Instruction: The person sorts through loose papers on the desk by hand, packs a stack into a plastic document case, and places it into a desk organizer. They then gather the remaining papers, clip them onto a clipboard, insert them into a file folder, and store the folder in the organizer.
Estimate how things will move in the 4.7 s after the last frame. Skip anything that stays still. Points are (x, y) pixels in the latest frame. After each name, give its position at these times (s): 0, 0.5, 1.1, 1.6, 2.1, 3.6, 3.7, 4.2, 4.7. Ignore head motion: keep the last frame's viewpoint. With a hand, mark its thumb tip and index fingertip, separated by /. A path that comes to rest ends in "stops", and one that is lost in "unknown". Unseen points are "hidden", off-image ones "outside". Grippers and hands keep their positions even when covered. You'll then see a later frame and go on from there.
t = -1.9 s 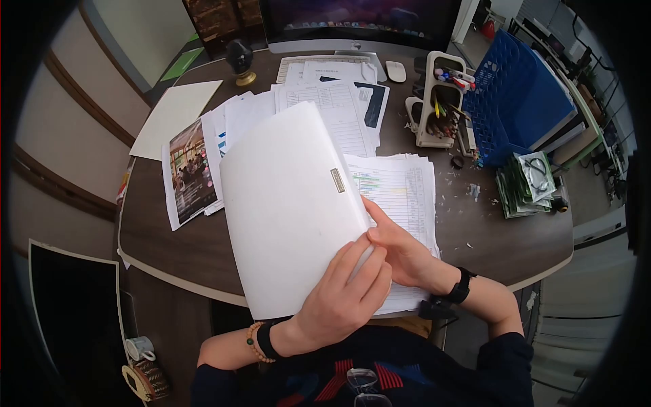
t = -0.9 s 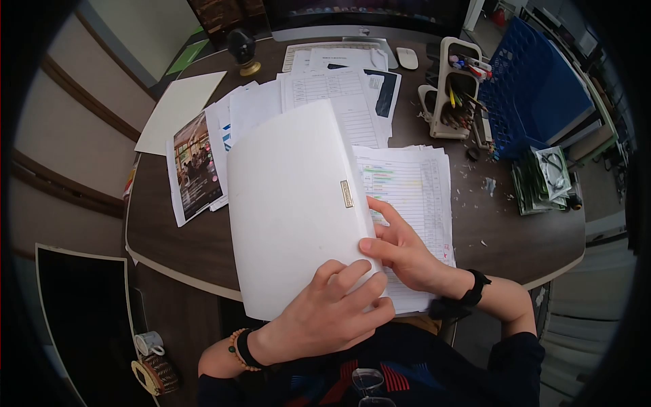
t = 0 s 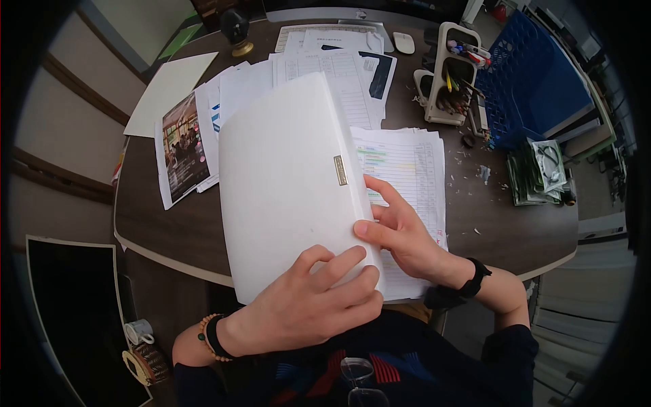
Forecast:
white plastic document case: (290, 185) (296, 183) (299, 189) (291, 191) (277, 203) (225, 187) (226, 188) (268, 211) (328, 220)
thick stack of highlighted papers: (405, 183) (405, 183) (405, 183) (405, 183) (405, 183) (389, 214) (391, 214) (471, 188) (564, 173)
left hand: (350, 304)/(363, 301) (353, 315)/(363, 308) (304, 317)/(300, 322) (241, 269)/(236, 257) (139, 263)/(120, 242) (227, 287)/(222, 281) (228, 287)/(223, 281) (248, 305)/(252, 296) (342, 330)/(359, 324)

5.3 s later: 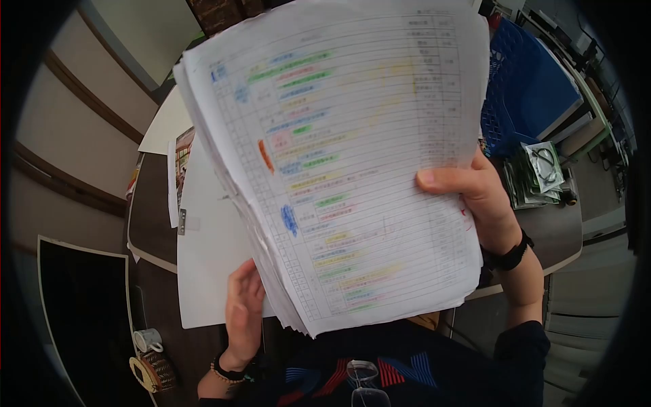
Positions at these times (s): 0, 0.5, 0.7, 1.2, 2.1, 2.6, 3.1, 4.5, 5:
white plastic document case: (214, 249) (214, 249) (214, 249) (214, 249) (214, 249) (214, 249) (214, 249) (374, 231) (381, 232)
thick stack of highlighted papers: (346, 163) (282, 171) (284, 162) (281, 212) (298, 196) (311, 236) (305, 268) (290, 224) (304, 228)
left hand: (240, 309)/(253, 260) (236, 267)/(240, 235) (200, 217)/(236, 199) (244, 239)/(238, 218) (221, 313)/(170, 175) (272, 240)/(247, 218) (266, 240)/(251, 218) (260, 213)/(260, 209) (274, 218)/(270, 212)
right hand: (427, 173)/(409, 142) (349, 192)/(337, 156) (346, 200)/(336, 167) (336, 233)/(332, 200) (366, 255)/(394, 142) (366, 243)/(361, 193) (371, 262)/(355, 231) (429, 241)/(438, 185) (430, 241)/(436, 185)

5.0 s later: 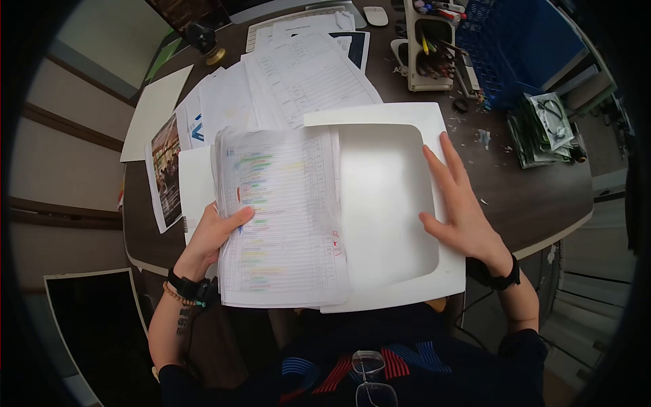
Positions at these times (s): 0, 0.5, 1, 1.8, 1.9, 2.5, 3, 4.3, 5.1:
white plastic document case: (371, 209) (396, 210) (396, 210) (401, 208) (406, 208) (327, 213) (321, 203) (400, 198) (385, 197)
thick stack of highlighted papers: (282, 217) (315, 211) (311, 217) (317, 211) (325, 211) (383, 207) (389, 201) hidden hidden
left hand: (251, 209)/(250, 200) (283, 199)/(282, 191) (282, 223)/(243, 183) (261, 207)/(250, 187) (266, 203)/(261, 187) (333, 208)/(319, 183) (313, 273)/(311, 221) (353, 288)/(335, 216) (357, 277)/(351, 224)
right hand: (429, 214)/(430, 149) (428, 230)/(425, 181) (378, 297)/(384, 284) (437, 211)/(453, 152) (438, 209)/(453, 157) (442, 205)/(455, 160) (470, 257)/(476, 220) (456, 207)/(461, 173) (447, 199)/(453, 169)

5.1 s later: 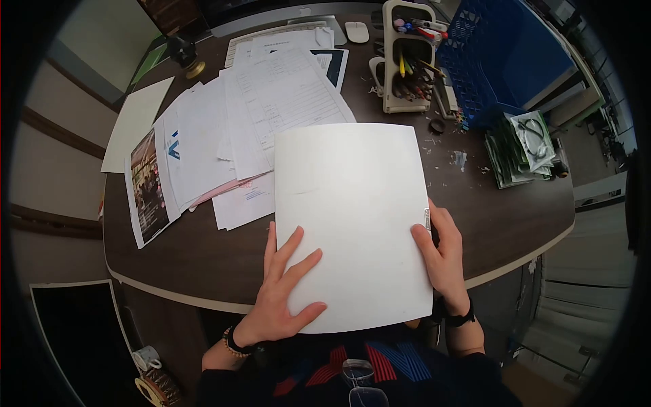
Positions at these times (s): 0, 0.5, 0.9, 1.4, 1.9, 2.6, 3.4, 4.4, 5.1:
white plastic document case: (352, 226) (356, 237) (358, 176) (576, 93) hidden (569, 44) (543, 27) (521, 43) (521, 43)
left hand: (324, 303)/(316, 253) (307, 287)/(303, 250) (326, 348)/(290, 267) (467, 291)/(476, 266) (359, 319)/(374, 281) (337, 308)/(337, 278) (334, 305)/(334, 277) (333, 307)/(345, 281) (255, 169)/(258, 160)
right hand: (416, 227)/(424, 195) (438, 224)/(435, 197) (496, 259)/(531, 202) outside/(616, 202) unknown

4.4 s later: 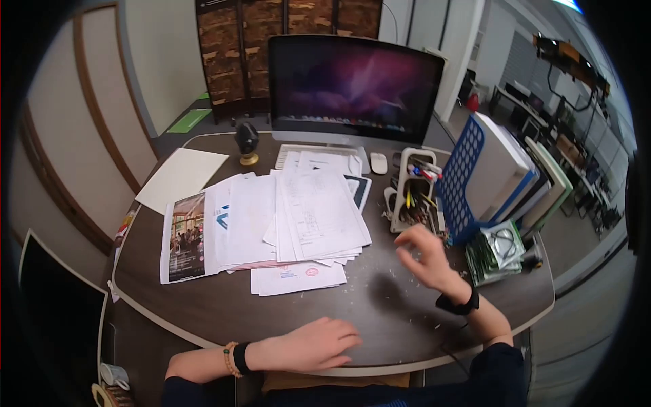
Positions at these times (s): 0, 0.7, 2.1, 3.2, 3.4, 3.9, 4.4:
blank printed form sheet: (320, 214) (323, 213) (369, 251) (355, 261) (353, 266) (353, 264) (353, 260)
left hand: (345, 355)/(355, 337) (298, 256)/(302, 251) (323, 246)/(317, 231) (291, 277)/(290, 255) (288, 283)/(287, 260) (287, 270)/(281, 249) (292, 254)/(287, 248)
right hand: (403, 249)/(403, 241) (376, 273)/(368, 279) (401, 256)/(394, 248) (398, 279)/(392, 270) (397, 283)/(390, 270) (397, 283)/(391, 270) (402, 275)/(394, 264)

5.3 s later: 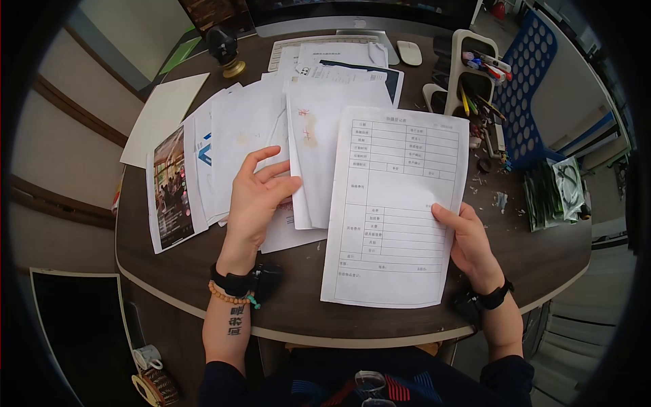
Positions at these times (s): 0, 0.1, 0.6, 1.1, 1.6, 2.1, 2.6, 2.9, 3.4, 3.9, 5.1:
blank printed form sheet: (395, 206) (397, 206) (394, 210) (386, 217) (431, 185) (477, 137) hidden hidden hidden hidden hidden
stained sheet with colored scribbles: (325, 142) (326, 143) (322, 145) (322, 113) (282, 170) (331, 194) (382, 196) (392, 189) (403, 227) (497, 162) (540, 209)
form with blue handwriting: hidden hidden (304, 225) (304, 225) (304, 225) (304, 225) (304, 225) (304, 225) (304, 225) (304, 225) (394, 168)
left hand: (294, 175)/(280, 153) (299, 181)/(284, 154) (293, 181)/(279, 162) (298, 169)/(305, 157) (209, 225)/(247, 162) (197, 224)/(244, 170) (334, 211)/(337, 183) (338, 221)/(332, 194) (352, 245)/(348, 207) (286, 167)/(287, 149) (321, 234)/(313, 172)
right hand: (439, 204)/(425, 200) (439, 205)/(425, 200) (430, 213)/(421, 214) (437, 218)/(426, 219) (457, 197)/(448, 188) (451, 204)/(441, 195) (450, 221)/(437, 199) (435, 225)/(427, 205) (449, 249)/(455, 223) (490, 195)/(483, 176) (479, 209)/(460, 188)

